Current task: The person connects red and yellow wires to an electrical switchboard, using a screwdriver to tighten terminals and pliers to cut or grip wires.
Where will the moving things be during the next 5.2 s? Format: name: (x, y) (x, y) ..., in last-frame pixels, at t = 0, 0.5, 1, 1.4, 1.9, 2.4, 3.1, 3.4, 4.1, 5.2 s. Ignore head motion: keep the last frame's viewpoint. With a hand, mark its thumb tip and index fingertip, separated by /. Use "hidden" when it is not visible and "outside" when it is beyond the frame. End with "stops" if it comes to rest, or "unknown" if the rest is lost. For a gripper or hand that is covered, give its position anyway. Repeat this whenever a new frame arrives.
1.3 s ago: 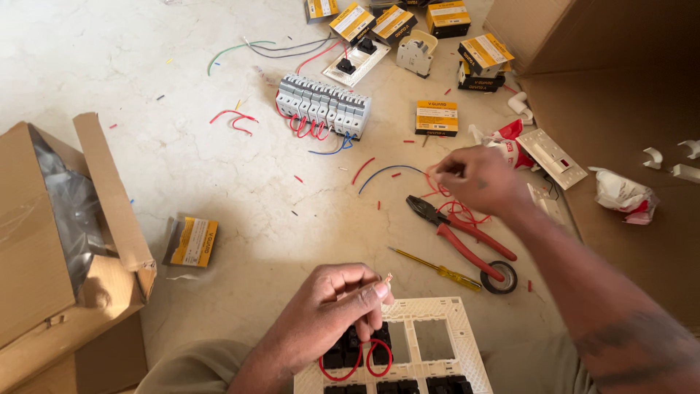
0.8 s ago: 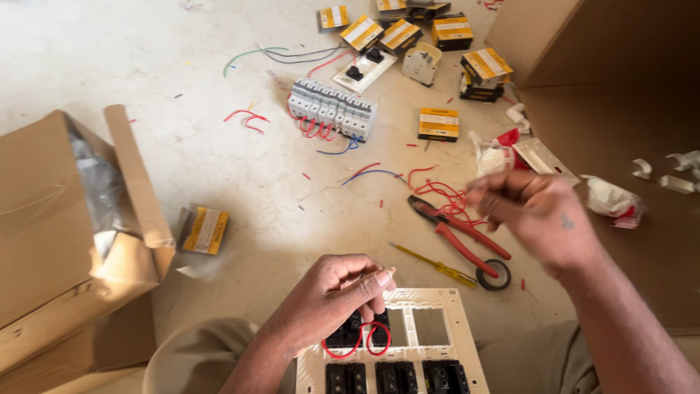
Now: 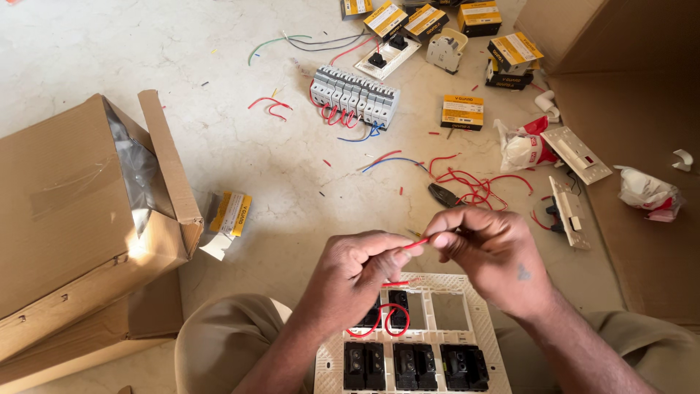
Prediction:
short red wire piece: (415, 244) (373, 215) (395, 240) (398, 252) (400, 259) (399, 266) (408, 274) (410, 274) hidden (392, 274)
looped red jumper wire: (382, 313) (382, 313) (380, 305) (381, 302) (382, 302) (402, 304) (404, 304) (406, 303) (399, 307) hidden
left hand: (403, 251)/(418, 244) (355, 225)/(374, 218) (378, 241)/(390, 233) (382, 249)/(394, 245) (384, 253)/(395, 255) (404, 273)/(403, 269) (393, 274)/(394, 282) (392, 273)/(393, 279) (397, 275)/(398, 283) (378, 271)/(380, 279)
right hand: (436, 237)/(430, 238) (480, 222)/(473, 213) (414, 276)/(413, 259) (422, 264)/(424, 252) (421, 272)/(421, 262) (426, 278)/(425, 275) (426, 280)/(418, 278) (432, 281)/(423, 270) (422, 273)/(418, 278) (419, 289)/(423, 254)

